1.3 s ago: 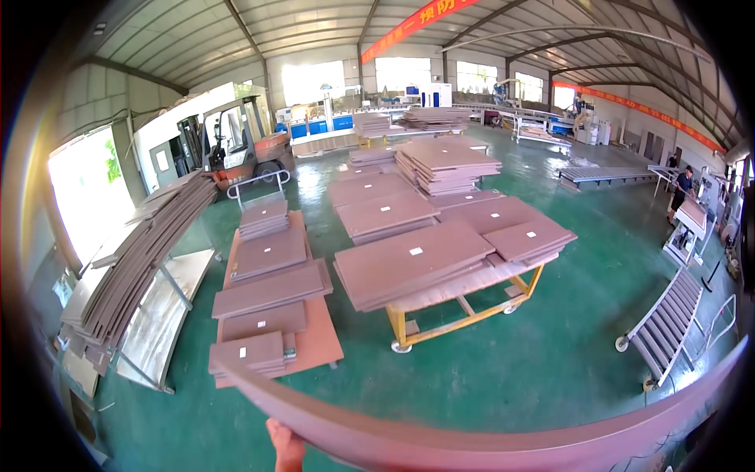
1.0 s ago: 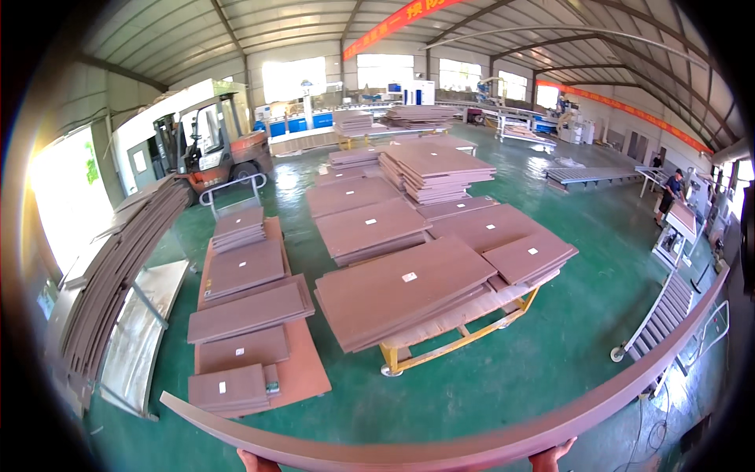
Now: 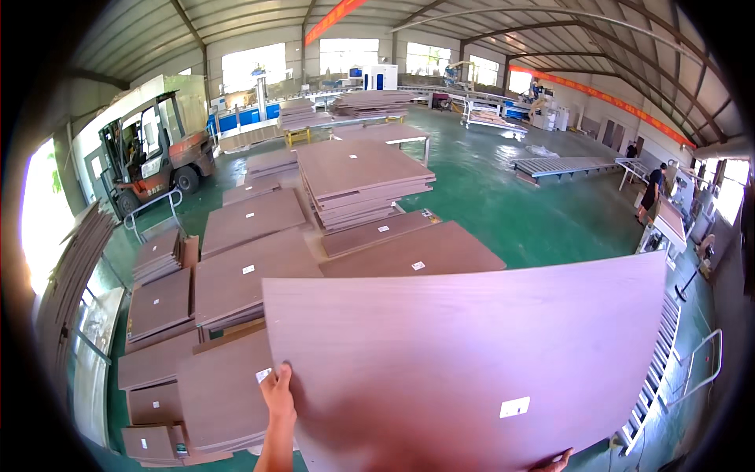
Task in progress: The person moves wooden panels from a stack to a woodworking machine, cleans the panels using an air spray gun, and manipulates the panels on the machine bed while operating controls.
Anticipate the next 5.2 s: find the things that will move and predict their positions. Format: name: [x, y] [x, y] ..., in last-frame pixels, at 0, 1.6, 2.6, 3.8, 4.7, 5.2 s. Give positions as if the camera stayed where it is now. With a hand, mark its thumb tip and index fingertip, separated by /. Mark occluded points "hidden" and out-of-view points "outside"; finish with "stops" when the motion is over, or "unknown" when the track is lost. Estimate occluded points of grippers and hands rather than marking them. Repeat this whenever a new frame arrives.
large rectangular wooden panel: [472, 372] [424, 256] [418, 271] [423, 257] [429, 256] [429, 256]
left hand: [287, 365]/[282, 387] [348, 278]/[346, 287] [420, 310]/[396, 301] [392, 321]/[377, 319] [498, 259]/[483, 253] [501, 267]/[485, 259]
right hand: [570, 440]/[555, 437] [507, 251]/[502, 256] [517, 255]/[519, 248] [511, 263]/[514, 258] [573, 323]/[574, 328] [568, 268]/[568, 271]

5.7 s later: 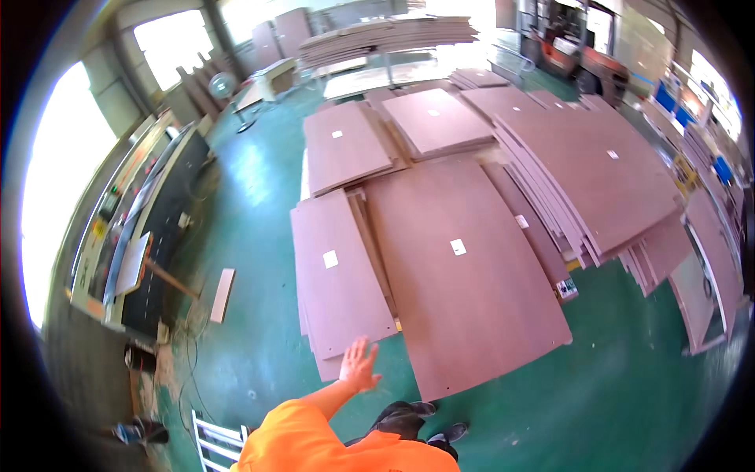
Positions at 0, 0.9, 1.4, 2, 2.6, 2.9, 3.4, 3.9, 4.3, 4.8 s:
notched wooden panel: [596, 168] [596, 168] [596, 168] [609, 209] [618, 276] [592, 266] [373, 240] [208, 259] [164, 269] [158, 247]
left hand: [381, 379]/[379, 347] [336, 350]/[315, 325] [338, 353]/[307, 335] [524, 278]/[507, 254] [564, 240]/[555, 251] [517, 273]/[512, 286] [220, 451]/[227, 442] [132, 387]/[138, 385] [124, 348]/[129, 349] [125, 302]/[128, 303]
right hand: outside [536, 410]/[538, 408] [606, 277]/[603, 279] [639, 318]/[634, 316] [689, 342]/[682, 347] [683, 337]/[676, 337] [611, 350]/[596, 339] [328, 309]/[333, 299] [220, 265]/[225, 261] [185, 217]/[190, 216]

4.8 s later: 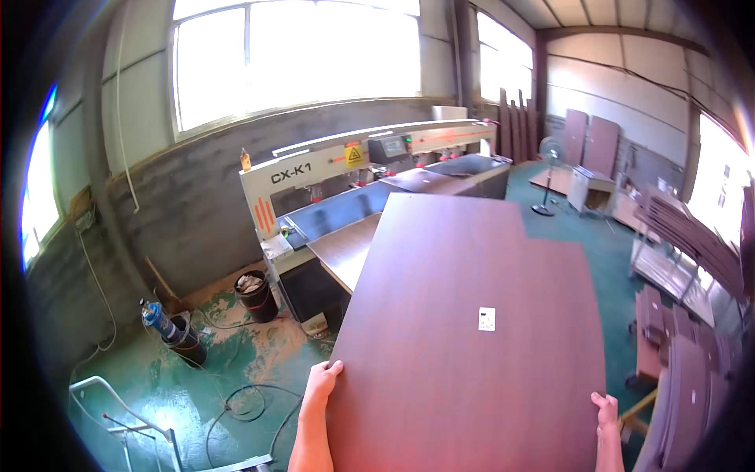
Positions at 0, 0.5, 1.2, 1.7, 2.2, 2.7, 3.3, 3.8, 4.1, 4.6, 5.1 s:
notched wooden panel: [470, 330] [423, 258] [411, 223] [389, 223] [382, 220] [377, 232] [379, 210] [373, 212] [375, 216] [384, 215] [384, 215]
left hand: [341, 363]/[344, 367] [351, 310]/[354, 314] [390, 256]/[384, 266] [408, 250]/[392, 250] [417, 243]/[409, 236] unknown
right hand: [598, 395]/[596, 393] [512, 258]/[514, 263] [466, 215]/[467, 220] [442, 221]/[442, 228] [433, 217]/[433, 223] [429, 211]/[431, 216] [424, 202]/[424, 202] [338, 163]/[334, 161] [333, 164]/[329, 162] [420, 207]/[416, 206] [485, 202]/[484, 203]

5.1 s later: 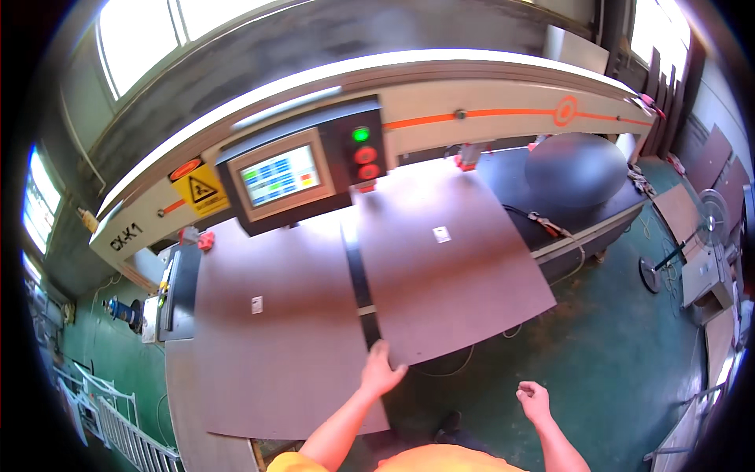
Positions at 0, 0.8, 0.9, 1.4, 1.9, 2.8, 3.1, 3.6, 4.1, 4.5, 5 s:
smaller rectangular wooden panel: [442, 254] [447, 257] [455, 255] [490, 262] [497, 260] [504, 312] [533, 343] [598, 425] outside hidden hidden
metal air spray gun: [541, 221] [542, 220] [551, 216] [594, 211] [581, 193] [581, 193] hidden hidden hidden hidden hidden
left hand: [403, 367]/[384, 344] [421, 355]/[411, 357] [438, 359]/[427, 362] [503, 355]/[492, 362] [535, 355]/[505, 366] [559, 385]/[559, 380] [579, 411]/[576, 411] [651, 444]/[651, 438] unknown
right hand: [522, 390]/[524, 383] [548, 239]/[552, 227] [552, 232]/[555, 225] [597, 210]/[596, 208] [575, 232]/[574, 229] [576, 291]/[575, 291] [517, 212]/[510, 206] [543, 278]/[538, 276] [588, 407]/[584, 405] outside unknown

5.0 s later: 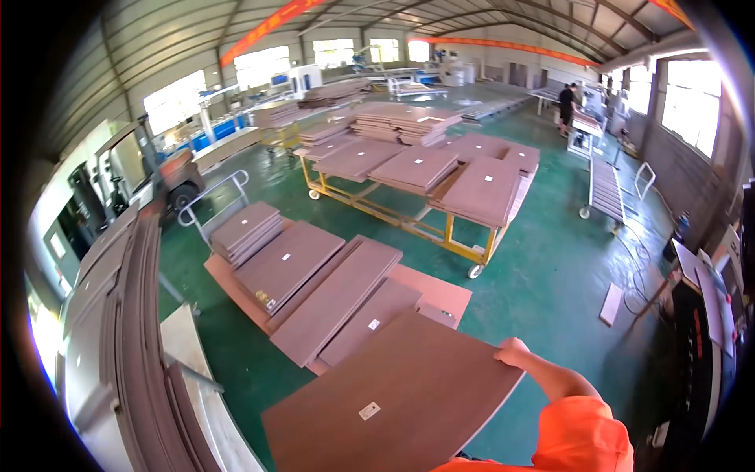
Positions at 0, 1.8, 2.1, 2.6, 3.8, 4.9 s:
smaller rectangular wooden panel: [383, 401] [287, 261] [284, 261] [290, 260] stops
left hand: outside [262, 314]/[262, 317] [263, 312]/[261, 315] [252, 352]/[254, 357] [374, 426]/[373, 423] [575, 420]/[566, 420]
right hand: [500, 355]/[504, 353] [301, 283]/[304, 285] [304, 284]/[308, 282] [302, 354]/[311, 351] outside [664, 459]/[664, 459]

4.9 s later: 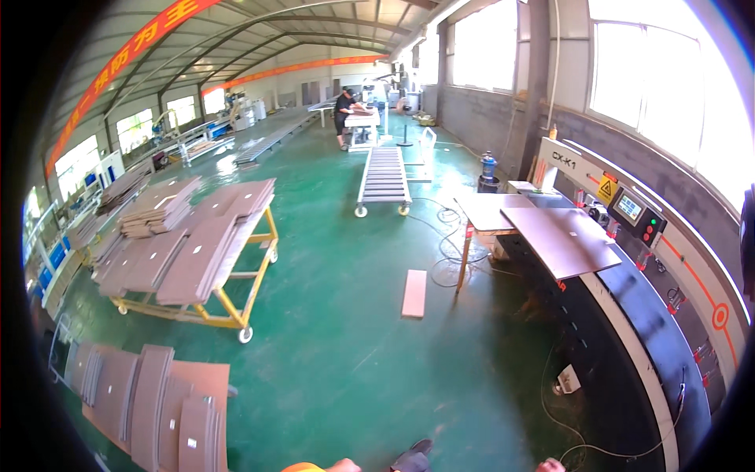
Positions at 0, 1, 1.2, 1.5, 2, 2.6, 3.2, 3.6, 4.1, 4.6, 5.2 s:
notched wooden panel: [564, 238] [564, 238] [564, 238] [564, 238] [564, 238] [536, 236] [509, 237] [517, 235] [519, 244] [551, 257] [581, 268]
metal air spray gun: [682, 392] hidden hidden hidden [638, 243] [603, 222] [588, 212] [589, 208] [594, 213] [610, 245] [612, 261]
left hand: [367, 467]/[359, 467] [547, 392]/[536, 391] [574, 368]/[563, 367] [569, 367]/[561, 368] [551, 295]/[539, 303] [477, 257]/[477, 261] [487, 269]/[482, 276] [461, 275]/[458, 284] [443, 277]/[440, 284] [481, 251]/[477, 255] [523, 298]/[518, 308]

